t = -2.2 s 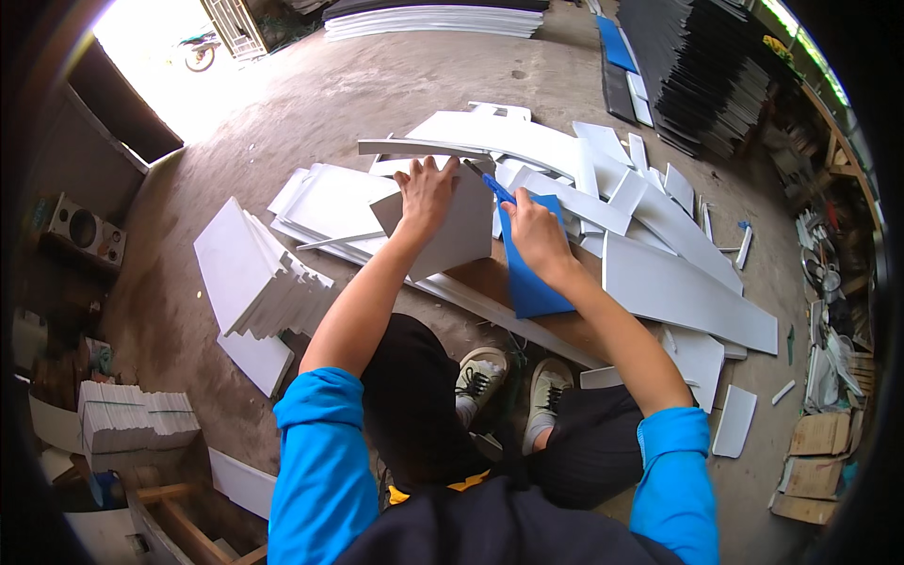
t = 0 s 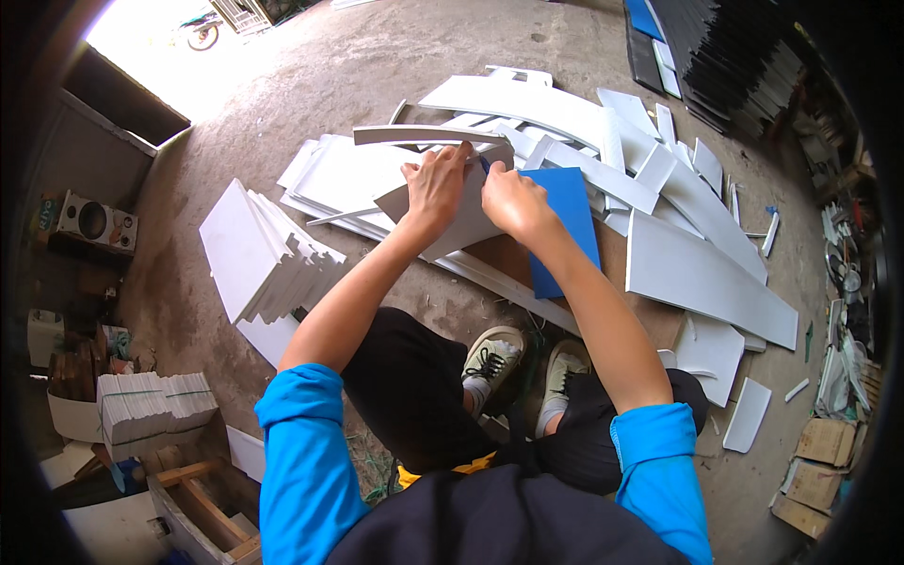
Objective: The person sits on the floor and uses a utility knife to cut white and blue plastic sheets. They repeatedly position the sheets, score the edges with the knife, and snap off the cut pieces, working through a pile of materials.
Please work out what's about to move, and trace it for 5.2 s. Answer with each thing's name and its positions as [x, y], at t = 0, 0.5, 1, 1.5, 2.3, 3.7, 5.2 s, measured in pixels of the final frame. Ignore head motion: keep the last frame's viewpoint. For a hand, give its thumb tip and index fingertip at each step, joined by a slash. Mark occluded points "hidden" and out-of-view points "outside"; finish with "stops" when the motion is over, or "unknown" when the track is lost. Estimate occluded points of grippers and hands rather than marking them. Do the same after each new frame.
blue utility knife: [486, 167] [490, 167] [487, 170] [488, 173] [498, 231] [499, 238] [576, 223]
white rectangular panel: [452, 209] [454, 208] [452, 211] [453, 206] [459, 200] [455, 201] [504, 97]
white L-shaped offcut strip: [431, 134] [433, 125] [435, 128] [435, 116] [434, 139] [433, 142] [394, 192]
left hand: [459, 167]/[464, 152] [460, 162]/[469, 144] [474, 160]/[467, 144] [484, 155]/[471, 150] [486, 161]/[468, 158] [486, 164]/[470, 159] [411, 119]/[420, 117]
right hand: [493, 192]/[500, 183] [504, 193]/[508, 185] [498, 191]/[504, 182] [499, 191]/[505, 188] [504, 242]/[507, 238] [502, 251]/[508, 247] [605, 152]/[600, 163]

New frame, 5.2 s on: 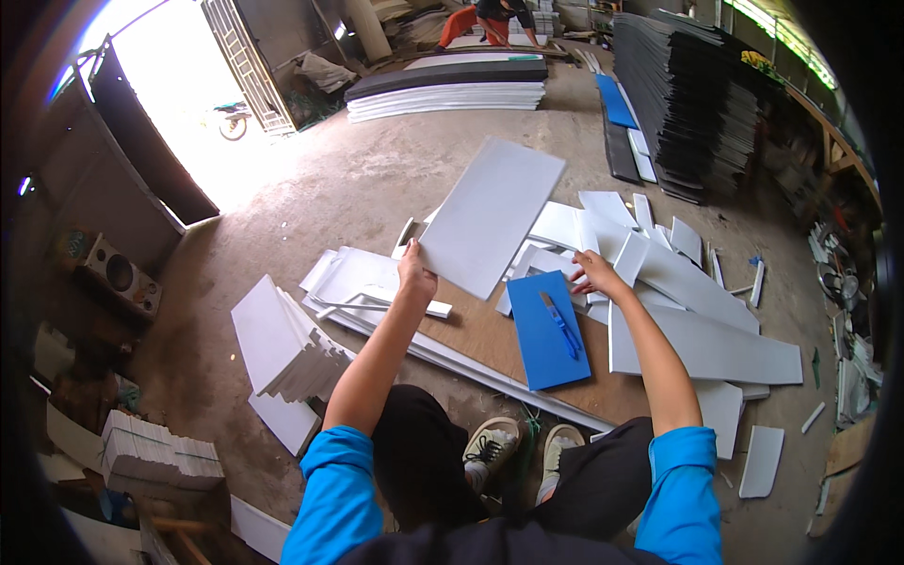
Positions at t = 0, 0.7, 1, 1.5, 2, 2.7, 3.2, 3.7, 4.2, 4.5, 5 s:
blue utility knife: [562, 326] [562, 326] [562, 326] [562, 326] [558, 327] [659, 331] [737, 423] [755, 469] [688, 347] [637, 343] [632, 348]
blue rectangular template sheet: [547, 331] [547, 331] [547, 331] [547, 331] [547, 331] [562, 294] [692, 368] [727, 403] [609, 343] [560, 354] [559, 349]
white rectangular panel: [489, 216] [298, 309] [258, 334] [265, 332] stops
long white plastic sheet: [706, 349] [706, 349] [706, 349] [706, 349] [706, 349] [706, 349] [692, 348] [694, 341] [637, 358] [646, 357] [648, 346]
left hand: [413, 239]/[420, 237] [296, 376]/[280, 367] [256, 379]/[245, 376] [382, 358]/[380, 350] [508, 352]/[502, 342] [554, 323]/[554, 318] [614, 363]/[599, 340] [611, 331]/[597, 309] [499, 334]/[496, 317] [488, 346]/[492, 332] [506, 342]/[506, 324]
right hand: [574, 252]/[573, 263] [348, 340]/[358, 341] [295, 342]/[311, 340] [540, 327]/[546, 319] [570, 346]/[576, 332] [652, 334]/[649, 337] [724, 411]/[728, 419] [748, 453]/[748, 462] [666, 350]/[677, 350] [620, 351]/[631, 350] [621, 353]/[632, 353]

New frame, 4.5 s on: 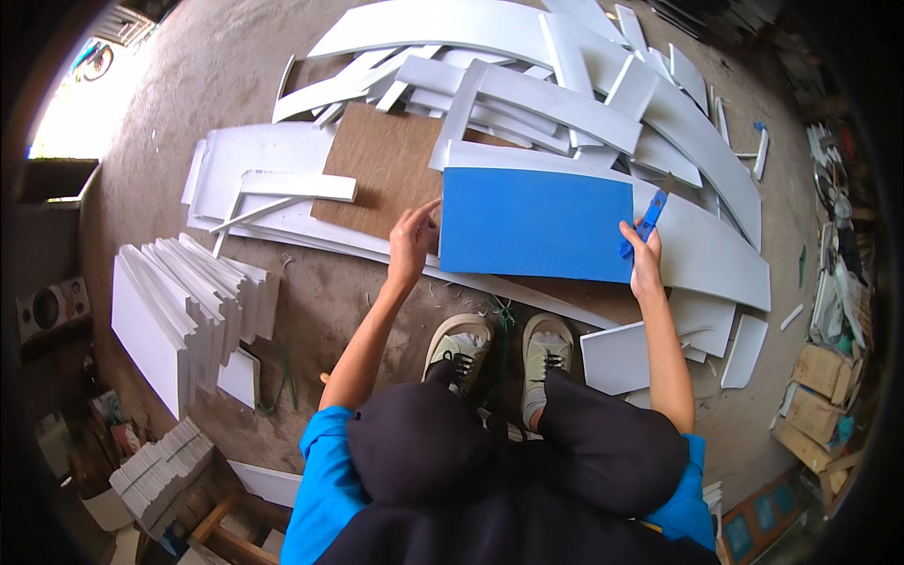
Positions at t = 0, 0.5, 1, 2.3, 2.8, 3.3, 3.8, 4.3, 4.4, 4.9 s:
blue utility knife: [648, 222] [643, 225] [641, 223] [640, 196] [626, 189] [626, 189] [635, 194] [652, 238] [648, 240] [625, 239]
long white plastic sheet: [653, 233] [648, 213] [652, 212] [636, 232] stops
left hand: [428, 218]/[431, 196] [454, 212]/[451, 184] [459, 221]/[450, 185] [448, 213]/[442, 177] [460, 214]/[455, 185] [518, 263]/[524, 197] [587, 272]/[604, 221] [599, 179]/[593, 156] [592, 175]/[586, 156] [593, 188]/[591, 170]
right hand: [622, 224]/[634, 221] [621, 224]/[633, 223] [617, 226]/[629, 224] [610, 218]/[628, 209] [601, 215]/[618, 209] [601, 215]/[614, 210] [621, 205]/[620, 209] [657, 243]/[637, 254] [653, 243]/[633, 263] [622, 246]/[613, 257]

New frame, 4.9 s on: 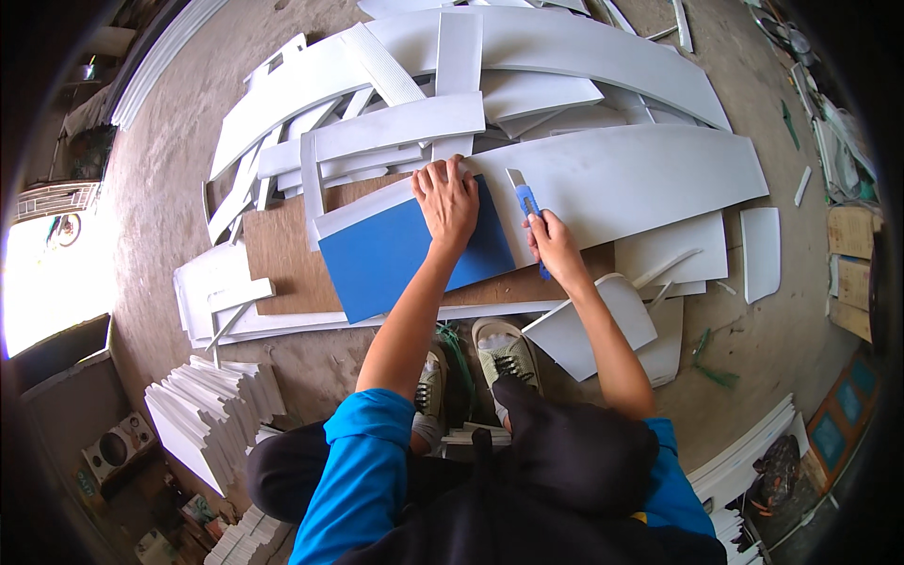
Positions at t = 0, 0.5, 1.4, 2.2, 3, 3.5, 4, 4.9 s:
blue utility knife: [528, 209] [497, 175] [487, 172] [508, 227] [495, 192] [515, 214] [483, 166] [525, 266]
right hand: [529, 218]/[528, 232] [499, 190]/[513, 182] [492, 191]/[499, 173] [510, 228]/[520, 223] [500, 198]/[502, 178] [516, 228]/[526, 223] [492, 179]/[496, 163] [521, 268]/[526, 259]

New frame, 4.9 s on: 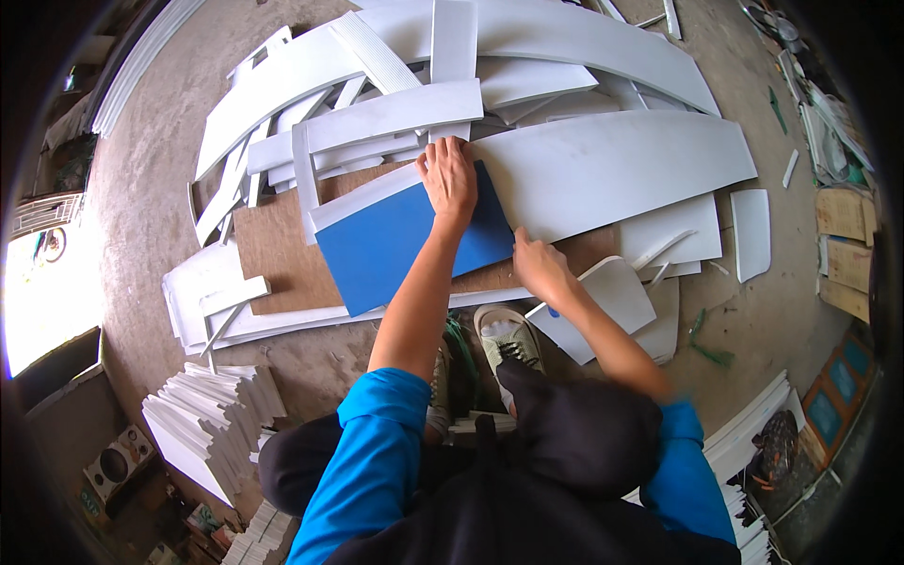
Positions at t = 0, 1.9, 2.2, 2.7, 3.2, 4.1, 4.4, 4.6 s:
blue utility knife: [525, 251] [481, 145] [501, 171] [522, 230] [538, 283] [556, 238] [534, 218] [537, 195]
blue rectangular template sheet: [411, 236] [406, 229] [409, 230] [409, 227] [409, 228] [378, 260] [287, 278] [259, 285]
left hand: [465, 148]/[459, 148] [469, 136]/[461, 137] [469, 138]/[462, 137] [467, 135]/[460, 136] [467, 136]/[458, 135] [462, 227]/[447, 198] [364, 274]/[355, 239] [348, 246]/[335, 218]
right hand: [522, 253]/[526, 245] [487, 155]/[493, 148] [490, 156]/[494, 155] [508, 212]/[516, 212] [523, 261]/[531, 256] [547, 232]/[552, 238] [522, 218]/[530, 209] [530, 205]/[534, 189]

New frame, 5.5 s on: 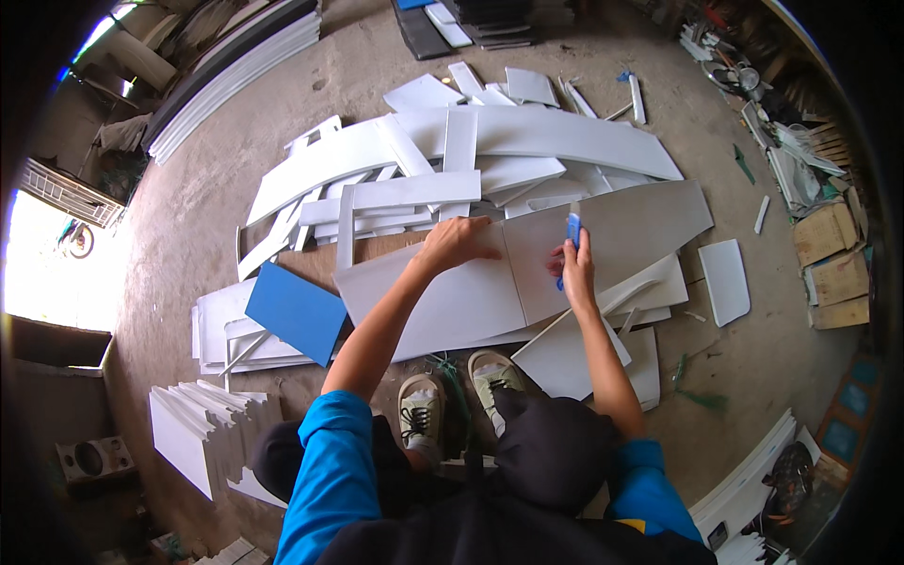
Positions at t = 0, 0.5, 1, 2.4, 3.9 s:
blue utility knife: [572, 237] [622, 204] [525, 229] [484, 255] [473, 247]
long white plastic sheet: [544, 264] [530, 154] [499, 221] stops
left hand: [495, 257]/[482, 232] [483, 179]/[469, 149] [461, 244]/[457, 225] [462, 232]/[452, 220] [461, 238]/[451, 227]
right hand: [569, 240]/[570, 225] [604, 218]/[617, 193] [532, 252]/[535, 247] [484, 272]/[497, 257] [474, 259]/[484, 256]

